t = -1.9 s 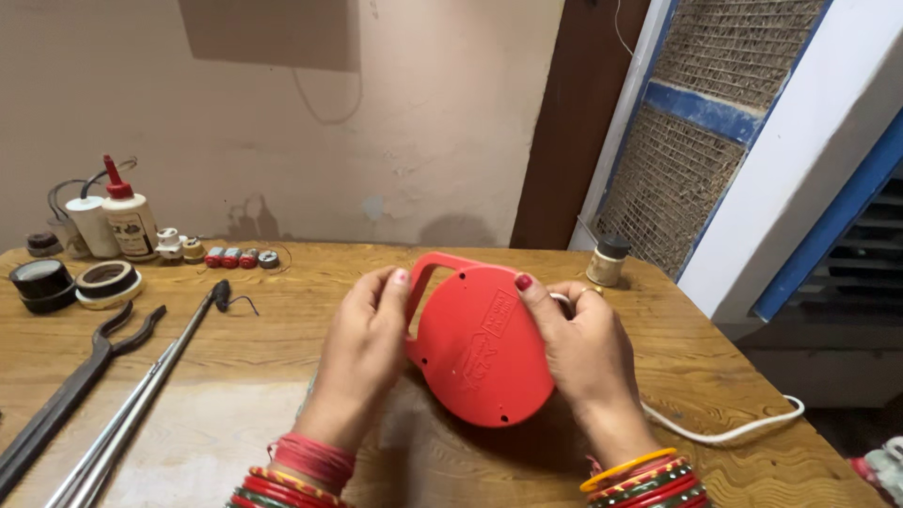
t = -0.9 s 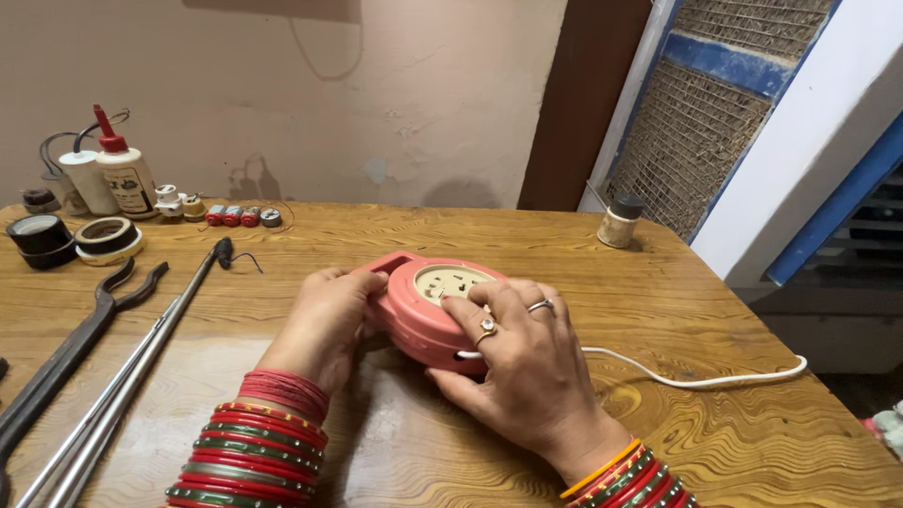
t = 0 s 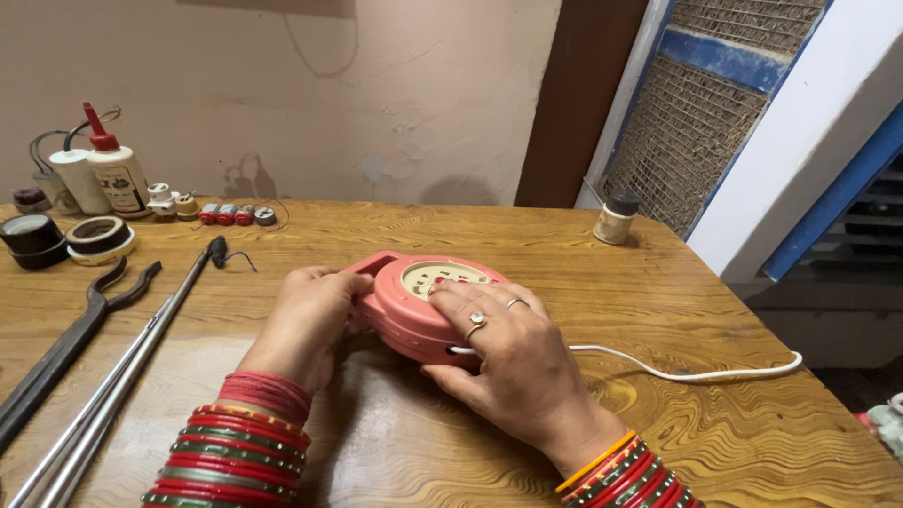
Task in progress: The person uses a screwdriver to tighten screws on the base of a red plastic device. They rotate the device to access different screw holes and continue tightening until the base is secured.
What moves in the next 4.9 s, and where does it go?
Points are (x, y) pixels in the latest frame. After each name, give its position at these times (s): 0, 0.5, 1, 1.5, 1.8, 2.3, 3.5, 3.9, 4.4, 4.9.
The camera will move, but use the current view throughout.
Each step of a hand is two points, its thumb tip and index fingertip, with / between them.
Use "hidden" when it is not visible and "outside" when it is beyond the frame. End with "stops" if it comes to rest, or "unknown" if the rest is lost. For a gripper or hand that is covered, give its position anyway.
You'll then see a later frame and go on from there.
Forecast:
red plastic extension cord reel: (427, 305) (488, 260) (483, 297) (484, 312) (488, 323) (508, 370) (497, 409) (503, 414) (502, 418) (492, 427)
small clear-handled screwdriver: hidden hidden hidden hidden hidden hidden (317, 333) (327, 282) (386, 256) (436, 271)
left hand: (366, 276)/(376, 282) (362, 244)/(366, 248) (399, 256)/(402, 257) (406, 258)/(410, 250) (413, 270)/(419, 252) (432, 297)/(422, 314) (328, 339)/(291, 328) (331, 292)/(309, 261) (391, 244)/(356, 169) (443, 270)/(431, 188)
right hand: (429, 371)/(434, 297) (545, 241)/(532, 224) (553, 249)/(522, 256) (552, 244)/(509, 266) (558, 251)/(516, 271) (524, 275)/(501, 308) (467, 349)/(507, 322) (472, 358)/(495, 319) (486, 329)/(482, 322) (474, 340)/(462, 331)

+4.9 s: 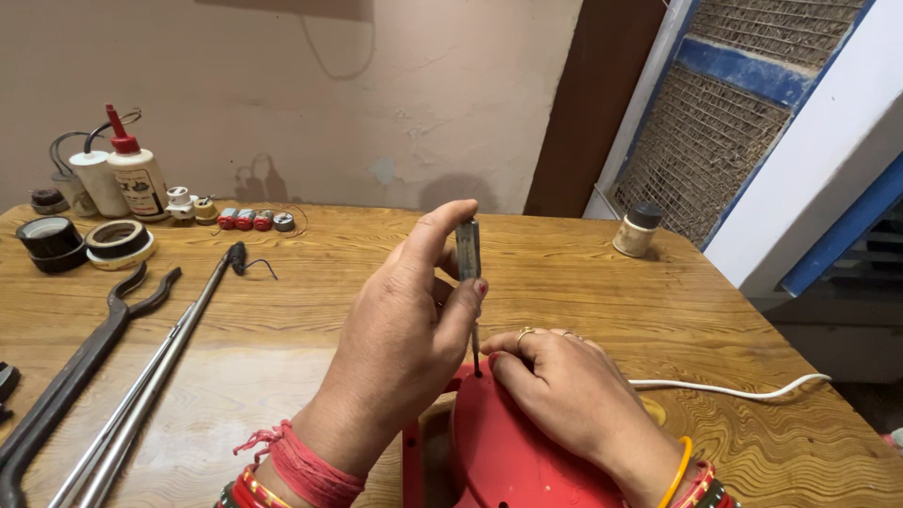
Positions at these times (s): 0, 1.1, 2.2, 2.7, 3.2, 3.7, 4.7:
small clear-handled screwdriver: (471, 289) (501, 276) (498, 276) (492, 270) (508, 273) (490, 299) (517, 279)
left hand: (478, 288)/(468, 205) (531, 272)/(512, 241) (531, 272)/(502, 252) (510, 271)/(516, 230) (518, 272)/(542, 220) (522, 287)/(495, 260) (531, 284)/(535, 242)
right hand: (502, 357)/(486, 346) (497, 361)/(478, 347) (493, 361)/(486, 354) (492, 361)/(480, 348) (489, 360)/(479, 347) (495, 360)/(479, 344) (490, 363)/(506, 370)

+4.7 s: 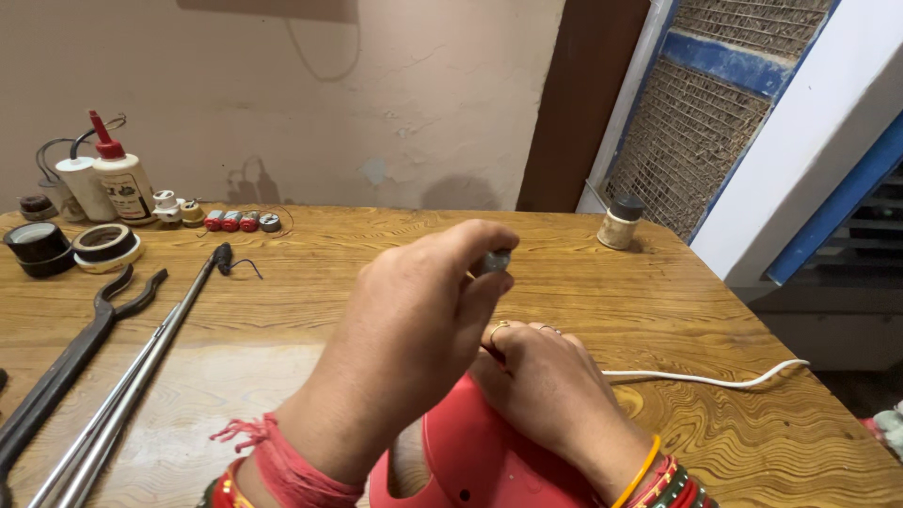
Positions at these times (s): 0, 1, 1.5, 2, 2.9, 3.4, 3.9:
small clear-handled screwdriver: (490, 271) (471, 271) (476, 272) (480, 274) (449, 291) (468, 274) hidden
left hand: (504, 275)/(507, 234) (500, 259)/(463, 236) (486, 268)/(492, 233) (514, 270)/(467, 256) (451, 250)/(456, 217) (496, 275)/(461, 258) (493, 276)/(501, 223)
right hand: (473, 357)/(491, 363) (478, 352)/(488, 359) (479, 354)/(469, 340) (475, 356)/(489, 356) (455, 416)/(490, 321) (455, 475)/(492, 332) (448, 473)/(472, 347)

